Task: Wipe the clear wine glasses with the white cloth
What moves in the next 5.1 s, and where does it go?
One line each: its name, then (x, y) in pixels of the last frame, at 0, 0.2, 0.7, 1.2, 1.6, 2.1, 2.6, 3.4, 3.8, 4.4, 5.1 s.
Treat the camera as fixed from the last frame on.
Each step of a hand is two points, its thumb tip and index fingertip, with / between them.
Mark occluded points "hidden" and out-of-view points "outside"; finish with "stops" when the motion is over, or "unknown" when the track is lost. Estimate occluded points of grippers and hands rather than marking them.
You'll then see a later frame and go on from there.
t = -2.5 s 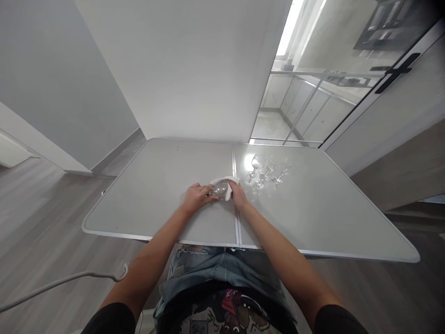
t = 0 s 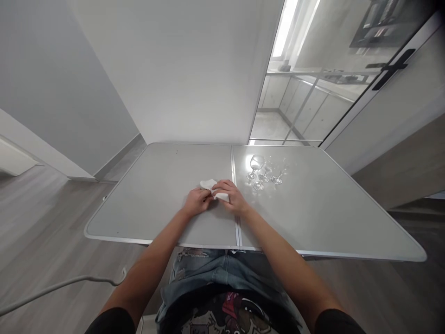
white cloth: (216, 189) (215, 188) (227, 194) (224, 202) (218, 197) (213, 181) (226, 188) (218, 188) (218, 198) (212, 203) (221, 215)
clear wine glass: (218, 194) (216, 193) (220, 195) (222, 194) (213, 185) (211, 184) (221, 193) (211, 181) (215, 181) (214, 182) (210, 186)
left hand: (211, 197)/(210, 200) (208, 195)/(207, 199) (215, 201)/(216, 199) (216, 199)/(215, 198) (207, 189)/(207, 191) (206, 192)/(205, 197) (215, 199)/(215, 197) (212, 185)/(213, 193) (214, 190)/(216, 192) (205, 182)/(209, 177) (209, 191)/(213, 180)
right hand: (219, 196)/(213, 196) (217, 205)/(208, 199) (227, 182)/(226, 190) (230, 182)/(231, 190) (225, 184)/(224, 193) (211, 202)/(203, 189) (231, 180)/(227, 183) (215, 193)/(209, 187) (219, 188)/(218, 193) (218, 189)/(217, 191) (216, 197)/(217, 198)

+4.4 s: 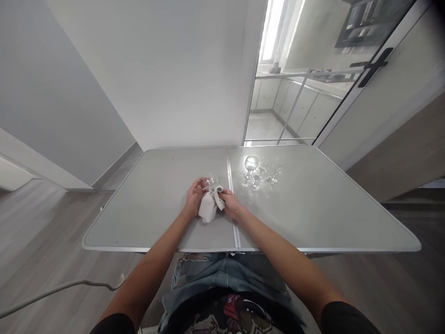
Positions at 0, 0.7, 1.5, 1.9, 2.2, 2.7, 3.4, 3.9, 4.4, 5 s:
white cloth: (209, 206) (219, 217) (210, 208) (216, 212) (212, 207) (218, 214) (213, 208) (214, 196) (215, 190) (213, 189)
clear wine glass: (211, 186) (207, 189) (204, 187) (205, 189) (205, 186) (205, 189) (204, 186) (203, 185) (200, 184) (194, 190)
left hand: (201, 186)/(206, 180) (205, 195)/(210, 183) (204, 192)/(204, 180) (203, 194)/(206, 181) (204, 192)/(205, 179) (203, 197)/(206, 182) (203, 193)/(205, 180) (201, 189)/(201, 178) (206, 190)/(198, 177) (206, 188)/(204, 187)
right hand: (214, 192)/(214, 194) (213, 199)/(214, 201) (213, 196)/(212, 199) (213, 193)/(215, 199) (213, 197)/(213, 198) (213, 198)/(216, 202) (213, 193)/(214, 198) (225, 181)/(223, 185) (218, 186)/(216, 185) (213, 192)/(210, 187)

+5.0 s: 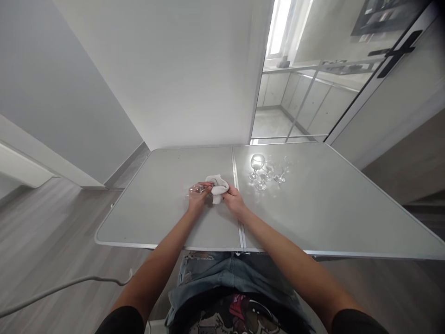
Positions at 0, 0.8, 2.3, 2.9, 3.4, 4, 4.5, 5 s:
white cloth: (218, 188) (216, 191) (216, 195) (217, 194) (225, 224) (228, 221) (282, 215) (279, 207)
clear wine glass: (199, 189) (198, 190) (196, 187) (197, 186) (202, 181) (222, 192) (293, 183) (283, 176)
left hand: (211, 187)/(209, 186) (210, 187)/(208, 185) (210, 185)/(207, 185) (208, 184)/(207, 184) (212, 186)/(211, 188) (222, 196)/(222, 191) (221, 195)/(214, 204) (220, 196)/(215, 206)
right hand: (218, 191)/(215, 186) (216, 196)/(211, 186) (218, 197)/(211, 189) (219, 197)/(213, 190) (220, 195)/(220, 194) (224, 197)/(225, 197) (286, 189)/(285, 190) (280, 185)/(280, 184)

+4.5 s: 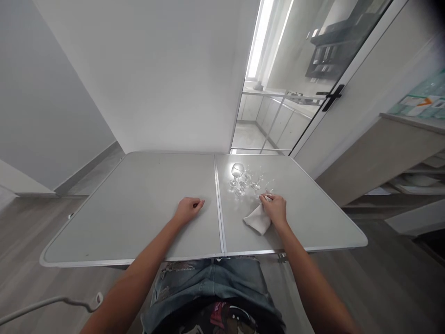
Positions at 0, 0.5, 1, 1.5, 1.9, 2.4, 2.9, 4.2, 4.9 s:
white cloth: (258, 219) (255, 212) (253, 223) (216, 234) (216, 234) (216, 234) (216, 234) (255, 230) (251, 212)
clear wine glass: (266, 190) (258, 183) stops
left hand: (203, 201)/(196, 211) (202, 203)/(197, 213) (205, 208)/(197, 216) (204, 214)/(197, 218) (206, 214)/(196, 218) (206, 214)/(197, 219) (206, 214)/(197, 219) (220, 198)/(218, 201) (245, 188)/(242, 193)
right hand: (261, 196)/(260, 196) (256, 192)/(256, 191) (254, 200)/(256, 202) (207, 211)/(206, 211) (209, 213)/(207, 211) (209, 213)/(207, 212) (208, 213)/(207, 212) (255, 204)/(258, 205) (255, 190)/(256, 192)

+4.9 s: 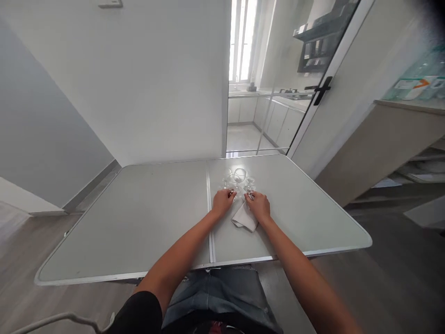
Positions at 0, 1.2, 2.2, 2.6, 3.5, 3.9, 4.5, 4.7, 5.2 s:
white cloth: (244, 217) (168, 215) (247, 202) (233, 208) (179, 231) (245, 218) (215, 217) (193, 222) (193, 220)
clear wine glass: (250, 189) (165, 190) (161, 189) stops
clear wine glass: (231, 186) (153, 191) (146, 190) stops
clear wine glass: (228, 180) (228, 180) (226, 176) (156, 201) (138, 202) stops
clear wine glass: (251, 181) (251, 181) (253, 180) (246, 187) (159, 203) stops
clear wine glass: (240, 177) (240, 177) (240, 177) (240, 177) (240, 177) (240, 177) (204, 185) (179, 191) (171, 196)
left hand: (236, 193)/(234, 198) (156, 194)/(156, 197) (230, 186)/(227, 182) (165, 201)/(167, 200) (148, 207)/(145, 203) (163, 227)/(154, 238) (186, 234)/(182, 243) (186, 235)/(184, 242) (186, 227)/(185, 231)
right hand: (247, 194)/(248, 196) (165, 196)/(169, 192) (249, 186)/(252, 185) (238, 187)/(239, 186) (158, 213)/(158, 208) (233, 196)/(242, 194) (202, 190)/(204, 190) (175, 199)/(177, 200) (185, 203)/(187, 198)

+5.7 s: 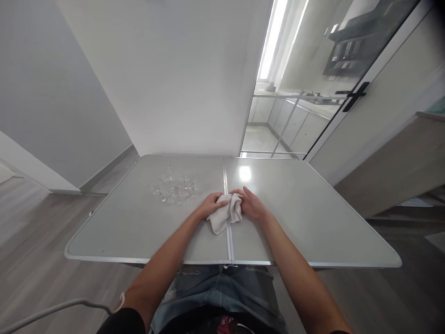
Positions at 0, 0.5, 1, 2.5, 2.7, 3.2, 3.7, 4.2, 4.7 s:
white cloth: (226, 212) (227, 216) (239, 195) (235, 195) (234, 197) (242, 201) stops
clear wine glass: (193, 189) (193, 189) (193, 189) (226, 197) (228, 199) (235, 203) stops
left hand: (229, 202)/(226, 204) (230, 203)/(228, 204) (210, 208)/(207, 205) (222, 205)/(220, 191) (222, 207)/(223, 193) (228, 211)/(227, 197) (230, 210)/(229, 197) stops
right hand: (239, 193)/(232, 194) (234, 203)/(230, 203) (247, 187)/(245, 186) (236, 203)/(237, 198) (238, 207)/(237, 201) (246, 214)/(240, 214) (244, 209)/(240, 200) stops

